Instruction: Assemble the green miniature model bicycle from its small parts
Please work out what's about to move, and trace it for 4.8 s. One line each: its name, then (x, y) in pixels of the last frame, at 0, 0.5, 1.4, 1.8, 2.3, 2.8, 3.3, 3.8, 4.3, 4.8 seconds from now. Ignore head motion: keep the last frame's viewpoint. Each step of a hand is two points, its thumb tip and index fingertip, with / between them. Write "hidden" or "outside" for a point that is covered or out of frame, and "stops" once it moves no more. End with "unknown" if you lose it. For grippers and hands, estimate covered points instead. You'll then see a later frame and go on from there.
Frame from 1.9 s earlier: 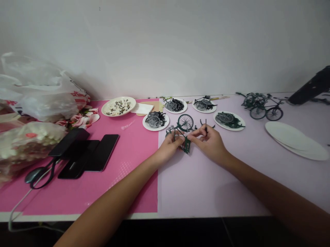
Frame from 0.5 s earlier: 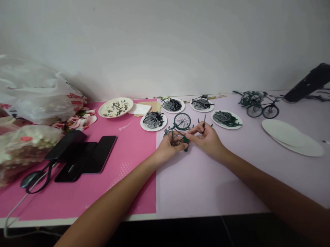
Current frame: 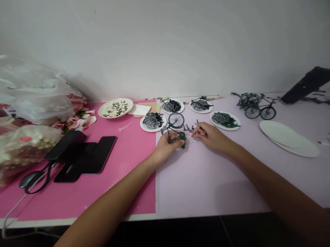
small thin screwdriver: (200, 128) (198, 134) (199, 130) (201, 125) (200, 124) (200, 124) (198, 126) (203, 125) (192, 131) (192, 136)
right hand: (194, 136)/(203, 135) (194, 140)/(197, 140) (185, 138)/(199, 139) (185, 139)/(198, 133) (185, 140)/(198, 133) (185, 140)/(198, 134) (184, 139)/(198, 135) (200, 126)/(200, 125) (192, 133)/(192, 132) (190, 138)/(190, 140)

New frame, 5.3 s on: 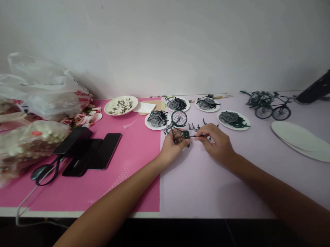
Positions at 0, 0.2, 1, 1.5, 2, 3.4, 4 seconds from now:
left hand: (192, 141)/(184, 133) (193, 141)/(183, 133) (189, 138)/(182, 132) (183, 136)/(179, 129) (185, 138)/(182, 130) (183, 137)/(184, 131) (182, 135)/(184, 127)

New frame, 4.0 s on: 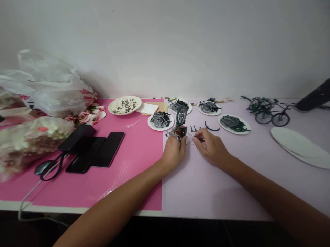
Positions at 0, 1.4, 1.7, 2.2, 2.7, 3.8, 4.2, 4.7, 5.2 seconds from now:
partly assembled green model bicycle: (179, 128) (185, 130) (187, 131) (190, 133) (191, 135) (191, 136) (181, 129) (180, 129) (170, 123)
small thin screwdriver: (197, 138) (198, 136) (206, 131) (210, 134) (212, 132) (208, 134) (206, 132) (205, 133) (222, 120)
left hand: (185, 136)/(187, 129) (186, 134)/(189, 130) (188, 135)/(191, 134) (191, 139)/(194, 138) (192, 139)/(193, 141) (195, 140)/(194, 139) (191, 138)/(186, 132) (193, 136)/(187, 132) (183, 129)/(177, 126)
right hand: (194, 138)/(196, 139) (201, 134)/(201, 143) (198, 135)/(206, 139) (195, 139)/(208, 140) (199, 135)/(208, 139) (196, 138)/(207, 140) (193, 140)/(204, 141) (192, 142)/(205, 142) (214, 125)/(221, 128)

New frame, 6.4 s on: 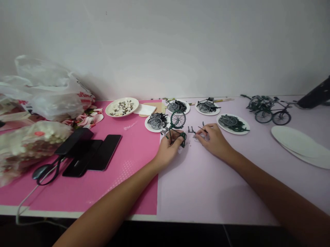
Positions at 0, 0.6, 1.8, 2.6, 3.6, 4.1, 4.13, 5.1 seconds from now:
partly assembled green model bicycle: (176, 131) (176, 131) (180, 134) (180, 133) (178, 132) (179, 132) (179, 132) (182, 136)
small thin screwdriver: (203, 130) (204, 129) (201, 140) (201, 137) (207, 131) (205, 131) (205, 131) (209, 133)
tiny dark bicycle part: (196, 134) (197, 130) (188, 143) hidden hidden hidden hidden hidden
left hand: (181, 137)/(182, 133) (181, 138)/(183, 135) (190, 147)/(189, 137) (187, 143)/(186, 136) (189, 142)/(186, 136) (189, 142)/(187, 137) (190, 142)/(187, 137) (194, 146)/(192, 142)
right hand: (197, 135)/(205, 138) (200, 133)/(208, 135) (190, 143)/(201, 145) (194, 138)/(206, 140) (203, 143)/(208, 139) (200, 143)/(206, 140) (199, 142)/(206, 139) (191, 140)/(207, 141)

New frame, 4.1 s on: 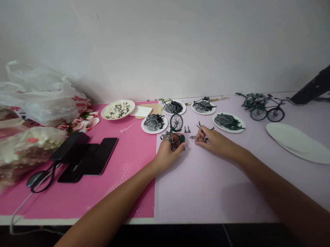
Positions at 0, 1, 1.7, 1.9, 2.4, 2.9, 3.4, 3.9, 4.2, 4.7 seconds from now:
small thin screwdriver: (201, 130) (205, 132) (205, 126) (205, 126) (205, 126) (203, 131) (197, 135) (194, 137) stops
left hand: (186, 143)/(183, 138) (190, 146)/(188, 142) (190, 147)/(188, 143) (191, 147)/(189, 142) (191, 148)/(189, 142) (189, 146)/(186, 141) (185, 141)/(181, 138) stops
right hand: (196, 142)/(203, 139) (187, 141)/(202, 141) (187, 141)/(202, 136) (188, 140)/(202, 135) (188, 140)/(202, 136) (192, 136)/(201, 140) (191, 136)/(192, 137) (190, 138)/(190, 138) stops

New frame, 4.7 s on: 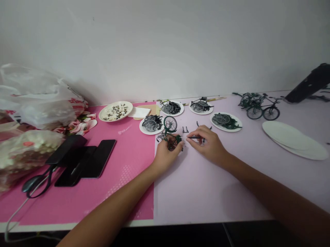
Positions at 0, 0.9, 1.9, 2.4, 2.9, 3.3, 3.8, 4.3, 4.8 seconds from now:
right hand: (188, 139)/(189, 140) (187, 141)/(191, 143) (188, 140)/(196, 146) (190, 144)/(192, 144) (188, 140)/(196, 148) (188, 141)/(191, 145) (186, 137)/(194, 145) (185, 140)/(187, 141) (186, 138)/(189, 142)

